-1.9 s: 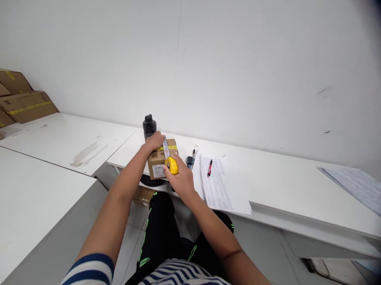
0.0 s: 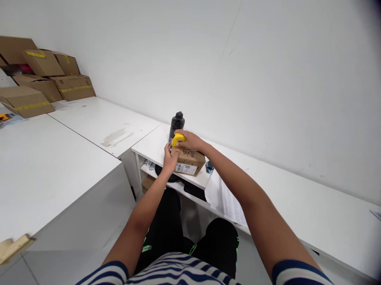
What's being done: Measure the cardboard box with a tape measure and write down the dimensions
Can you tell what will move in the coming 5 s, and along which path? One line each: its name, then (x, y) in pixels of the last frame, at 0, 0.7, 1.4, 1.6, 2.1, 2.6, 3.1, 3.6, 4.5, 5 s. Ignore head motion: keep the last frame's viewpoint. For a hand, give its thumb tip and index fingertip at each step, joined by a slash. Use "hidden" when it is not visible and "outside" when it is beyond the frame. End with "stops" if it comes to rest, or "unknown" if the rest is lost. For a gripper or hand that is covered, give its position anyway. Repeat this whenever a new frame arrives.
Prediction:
yellow tape measure: (179, 139) (216, 148) (227, 171) (220, 189) (234, 188) stops
red and black pen: (236, 173) (236, 173) (236, 173) (236, 173) (231, 173) (270, 186) (265, 183) (267, 184) stops
left hand: (177, 149)/(169, 142) (175, 149)/(175, 141) (201, 177)/(190, 159) (224, 191)/(221, 189) (241, 192)/(229, 186) stops
right hand: (177, 144)/(173, 134) (214, 152)/(212, 144) (222, 176)/(235, 164) (220, 197)/(227, 182) (241, 174)/(234, 169) (261, 175)/(253, 180) (251, 177)/(257, 186) (253, 177)/(257, 186) (255, 178)/(262, 187) (257, 178)/(258, 186)

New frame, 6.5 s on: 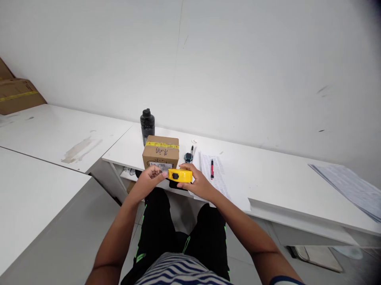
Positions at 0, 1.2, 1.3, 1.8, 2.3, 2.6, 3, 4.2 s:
yellow tape measure: (180, 176) (222, 147) (221, 147) (201, 145) (191, 144) (190, 144) (190, 144) (167, 159)
left hand: (166, 172)/(160, 176) (142, 140)/(138, 146) (145, 140)/(140, 146) (152, 141)/(147, 141) (152, 143)/(146, 143) (152, 143)/(148, 147) (153, 143)/(147, 149) (166, 134)/(162, 139)
right hand: (176, 186)/(179, 167) (222, 145)/(226, 144) (220, 145)/(224, 144) (200, 144)/(203, 139) (188, 144)/(191, 139) (188, 145)/(191, 139) (188, 145)/(191, 140) (163, 163)/(171, 152)

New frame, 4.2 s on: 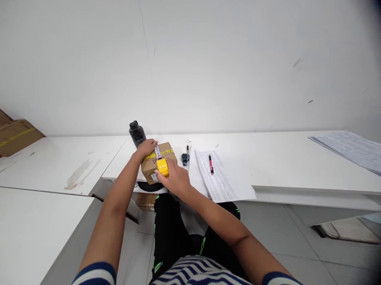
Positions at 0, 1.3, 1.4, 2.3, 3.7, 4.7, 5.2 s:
yellow tape measure: (163, 166) (167, 164) (173, 160) (177, 146) (142, 150) (184, 151) (178, 150)
left hand: (158, 142)/(155, 147) (163, 139)/(160, 141) (169, 144)/(164, 146) (149, 172)/(144, 156) (143, 160)/(140, 154) stops
right hand: (157, 171)/(164, 158) (164, 173)/(170, 155) (170, 170)/(176, 153) (177, 140)/(178, 144) (142, 156)/(138, 146) (183, 157)/(180, 147) (177, 156)/(173, 146)

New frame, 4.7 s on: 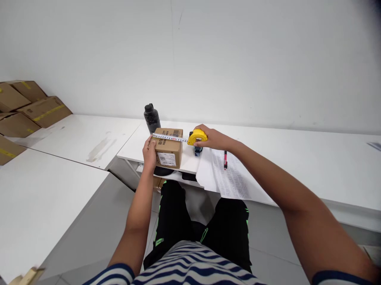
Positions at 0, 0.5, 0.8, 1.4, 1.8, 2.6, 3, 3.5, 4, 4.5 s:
small cardboard box with yellow tape: (168, 148) (168, 148) (168, 148) (167, 153) (156, 144) (172, 142) (172, 141) stops
yellow tape measure: (198, 138) (191, 136) (167, 131) (154, 130) (200, 133) (268, 137) (273, 148) (267, 148) (271, 148) (271, 148)
red and black pen: (226, 160) (226, 160) (226, 160) (226, 160) (226, 160) (226, 160) (226, 160) (226, 160) (223, 155) (268, 151)
left hand: (154, 141)/(152, 135) (153, 141)/(152, 135) (154, 141)/(152, 136) (154, 143)/(151, 138) (135, 145)/(141, 145) (157, 138)/(153, 135) (157, 137)/(153, 134) (156, 137)/(153, 134) (165, 141)/(155, 134) (224, 173)/(220, 171)
right hand: (195, 145)/(194, 134) (189, 143)/(186, 131) (166, 137)/(161, 125) (155, 134)/(154, 121) unknown

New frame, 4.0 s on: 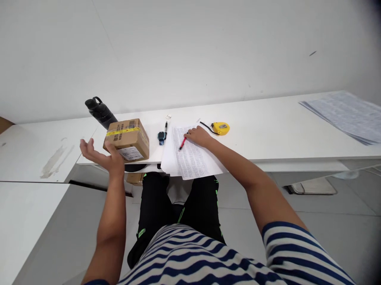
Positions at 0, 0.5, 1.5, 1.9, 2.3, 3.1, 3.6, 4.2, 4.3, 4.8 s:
yellow tape measure: (221, 128) (221, 128) (221, 128) (221, 128) (221, 128) (221, 128) (221, 128) (213, 129) (211, 129) (97, 157)
red and black pen: (183, 142) (211, 133) (199, 132) (197, 131) (193, 130) (187, 127) (157, 143) (106, 168) stops
left hand: (111, 145)/(98, 140) (183, 161)/(182, 159) (178, 164)/(176, 158) (178, 164)/(176, 157) (178, 164)/(176, 157) (178, 164)/(176, 157) (177, 164)/(175, 158) (150, 171)/(149, 163) (140, 171)/(139, 164) (101, 152)/(116, 154)
right hand: (192, 136)/(185, 136) (201, 127)/(200, 133) (195, 136)/(197, 143) (195, 136)/(197, 143) stops

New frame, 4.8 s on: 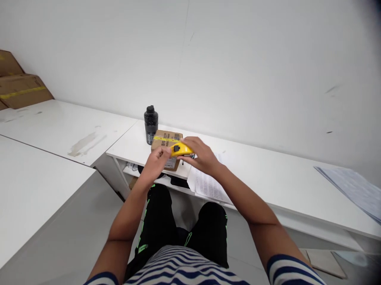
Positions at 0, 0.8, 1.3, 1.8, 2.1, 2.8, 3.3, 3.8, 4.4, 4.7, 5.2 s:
small cardboard box with yellow tape: (166, 145) (166, 145) (166, 145) (166, 145) (166, 145) (167, 153) (173, 155) stops
yellow tape measure: (182, 149) (193, 138) (196, 161) (175, 140) (189, 144) (211, 135) (159, 136) (164, 139) (203, 148) (205, 148) (163, 137)
left hand: (167, 146)/(169, 152) (161, 136)/(157, 142) (162, 120)/(157, 127) (177, 128)/(171, 131) (181, 121)/(178, 124) (158, 155)/(152, 142) (156, 148)/(151, 142) (156, 148)/(156, 141) (155, 147)/(155, 141) (155, 147)/(154, 141) (156, 149)/(144, 144)
right hand: (180, 156)/(178, 137) (190, 143)/(188, 132) (185, 157)/(183, 145) (164, 149)/(162, 145) (180, 149)/(179, 137) (213, 130)/(206, 129) (159, 141)/(159, 126) (164, 146)/(164, 133) (197, 154)/(198, 142) (196, 154)/(197, 140) (160, 142)/(159, 126)

